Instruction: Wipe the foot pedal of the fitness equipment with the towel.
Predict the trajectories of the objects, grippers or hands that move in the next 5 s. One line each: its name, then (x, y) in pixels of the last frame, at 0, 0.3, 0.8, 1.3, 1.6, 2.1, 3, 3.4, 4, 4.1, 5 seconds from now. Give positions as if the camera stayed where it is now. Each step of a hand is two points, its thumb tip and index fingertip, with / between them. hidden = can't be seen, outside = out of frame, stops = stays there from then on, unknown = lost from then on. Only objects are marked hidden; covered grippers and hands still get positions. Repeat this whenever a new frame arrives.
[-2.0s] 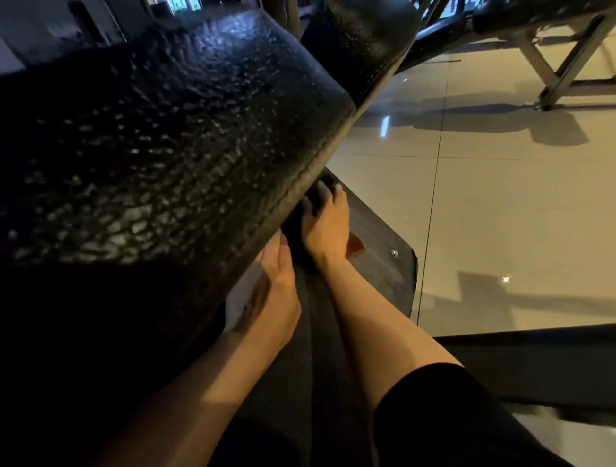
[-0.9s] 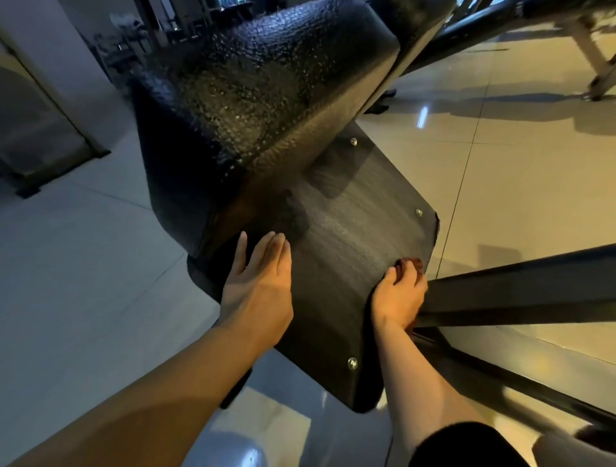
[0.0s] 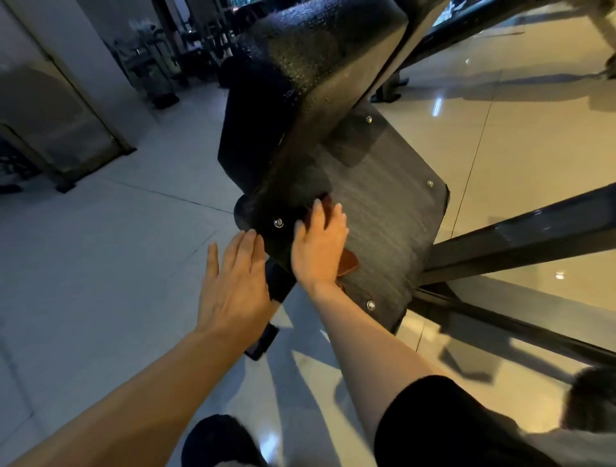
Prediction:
dark red towel: (345, 260) (356, 241) (335, 271) (397, 284) (395, 318) (415, 316) (386, 266) (331, 230) (382, 271) (391, 286) (348, 248)
left hand: (270, 270)/(257, 222) (262, 298)/(266, 245) (294, 279)/(284, 222) (324, 283)/(330, 232) (327, 297)/(339, 246) (334, 306)/(349, 261) (322, 299)/(335, 253) (300, 287)/(303, 238) (298, 288)/(299, 238) (295, 287)/(297, 236) (301, 290)/(305, 240)
right hand: (301, 222)/(320, 201) (340, 254)/(354, 234) (289, 249)/(303, 217) (384, 293)/(411, 268) (400, 315)/(406, 294) (421, 318)/(433, 305) (382, 293)/(383, 269) (322, 259)/(319, 249) (373, 292)/(378, 270) (391, 297)/(401, 284) (337, 292)/(341, 250)

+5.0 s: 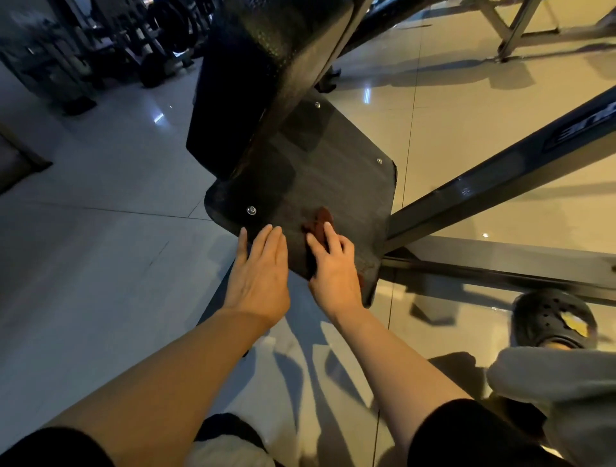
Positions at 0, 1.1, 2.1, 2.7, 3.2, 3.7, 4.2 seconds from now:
dark red towel: (321, 225) (372, 255) (335, 248) (382, 280) (317, 243) (344, 274) (361, 295)
left hand: (285, 270)/(281, 221) (303, 282)/(310, 237) (309, 283)/(315, 238) (323, 290)/(332, 250) (280, 293)/(289, 244) (286, 293)/(290, 246) (299, 300)/(307, 252)
right hand: (317, 268)/(315, 228) (371, 278)/(372, 257) (345, 275)/(337, 249) (383, 290)/(380, 276) (328, 260)/(321, 252) (348, 280)/(351, 252) (364, 278)/(362, 256)

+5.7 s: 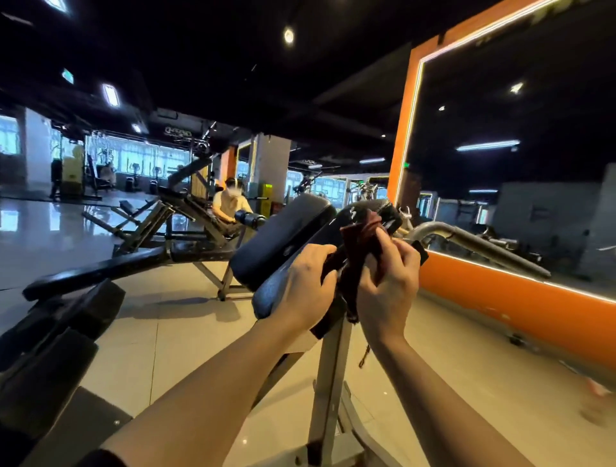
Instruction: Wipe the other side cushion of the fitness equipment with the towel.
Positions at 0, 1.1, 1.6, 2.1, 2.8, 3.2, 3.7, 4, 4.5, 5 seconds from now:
dark red towel: (360, 250) (372, 220) (352, 231) (330, 263) (303, 301) (343, 272) (368, 243) (374, 247) (388, 236) (388, 229)
left hand: (333, 268)/(337, 245) (325, 271)/(338, 246) (293, 288)/(304, 266) (274, 313)/(285, 285) (252, 323)/(277, 301) (276, 291)/(281, 290) (308, 271)/(309, 250) (310, 273)/(314, 252) stops
right hand: (370, 258)/(381, 229) (370, 233)/(376, 221) (349, 262)/(351, 238) (323, 287)/(327, 261) (323, 289)/(328, 265) (350, 256)/(361, 232) (380, 228)/(389, 211) (381, 222)/(389, 214) (394, 217)/(401, 198) (396, 219)/(406, 196)

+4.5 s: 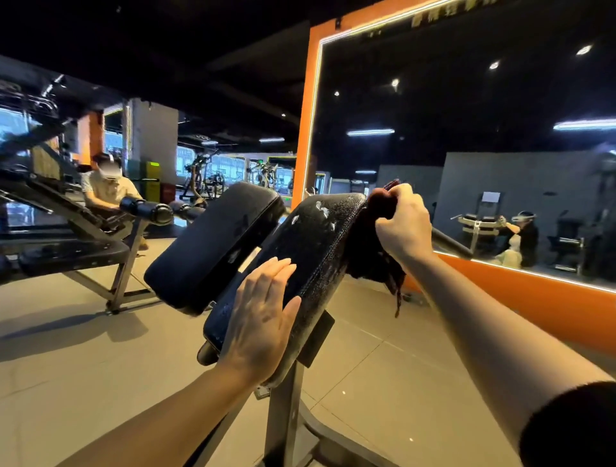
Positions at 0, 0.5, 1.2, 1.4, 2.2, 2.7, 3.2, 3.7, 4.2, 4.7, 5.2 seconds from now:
dark red towel: (372, 236) (373, 229) (338, 281) (360, 241) (332, 328) (314, 323) (320, 317) (376, 186) (388, 207) (376, 225) (373, 218)
left hand: (296, 294)/(292, 266) (294, 293)/(291, 265) (293, 296)/(289, 261) (293, 296)/(289, 259) (294, 297)/(287, 263) (276, 287)/(270, 262) (330, 317)/(315, 279) (372, 202)/(373, 168) (385, 237)/(388, 222) (361, 251)/(372, 234) (354, 232)/(370, 204)
right hand: (380, 216)/(384, 194) (383, 217)/(391, 192) (336, 251)/(339, 228) (369, 222)/(376, 203) (330, 291)/(329, 274) (315, 311)/(320, 295) (317, 315)/(329, 290) (380, 260)/(392, 238) (381, 261)/(387, 247) (382, 259)/(405, 246) (383, 260)/(402, 244)

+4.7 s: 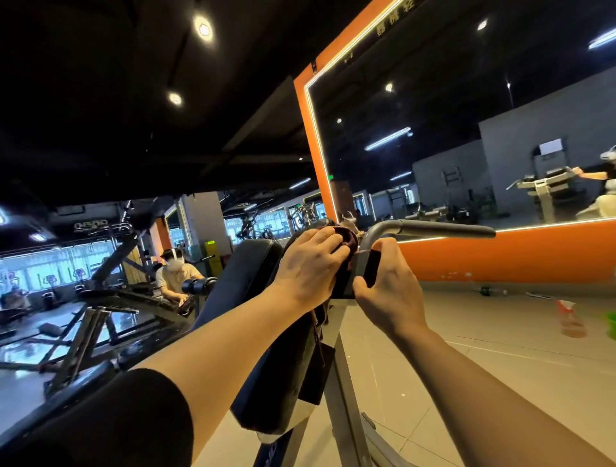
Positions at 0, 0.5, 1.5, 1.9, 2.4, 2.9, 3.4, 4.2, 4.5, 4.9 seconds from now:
dark red towel: (344, 243) (335, 238) (344, 237) (343, 242) (351, 241) (357, 240) (345, 256) (313, 391) (334, 278) (310, 364)
left hand: (337, 272)/(343, 252) (322, 257)/(326, 227) (359, 237)/(346, 222) (338, 236)/(342, 218) (345, 279)/(345, 276) (356, 246)/(356, 237) (322, 278)/(331, 255) (298, 420)/(305, 382) (340, 292)/(332, 260) (315, 406)/(314, 391)
right hand: (355, 275)/(368, 256) (355, 275)/(365, 254) (354, 275)/(365, 252) (354, 274)/(363, 253) (355, 276)/(366, 254) (353, 275)/(361, 255) (363, 314)/(360, 282) (361, 317)/(353, 270) stops

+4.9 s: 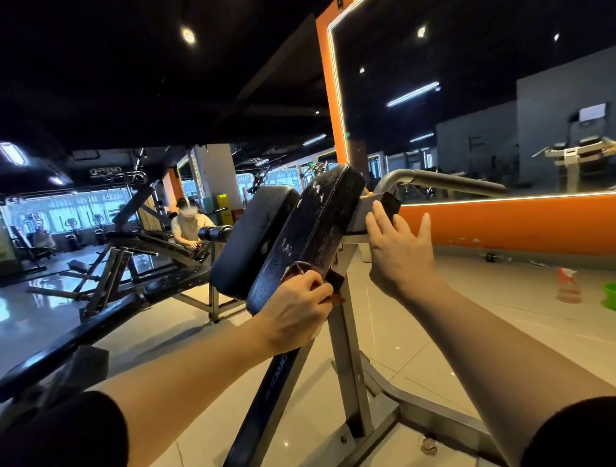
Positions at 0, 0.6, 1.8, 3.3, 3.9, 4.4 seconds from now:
dark red towel: (322, 284) (321, 295) (368, 187) (329, 231) (330, 224) (320, 245)
left hand: (325, 315)/(324, 305) (312, 312)/(317, 288) (366, 208)/(372, 183) (303, 241)/(304, 224) (286, 290)/(287, 271) (268, 309)/(273, 283)
right hand: (369, 253)/(366, 207) (365, 256)/(364, 213) (385, 227)/(386, 200) (339, 220)/(338, 198) (331, 231)/(335, 207) (320, 250)/(326, 232)

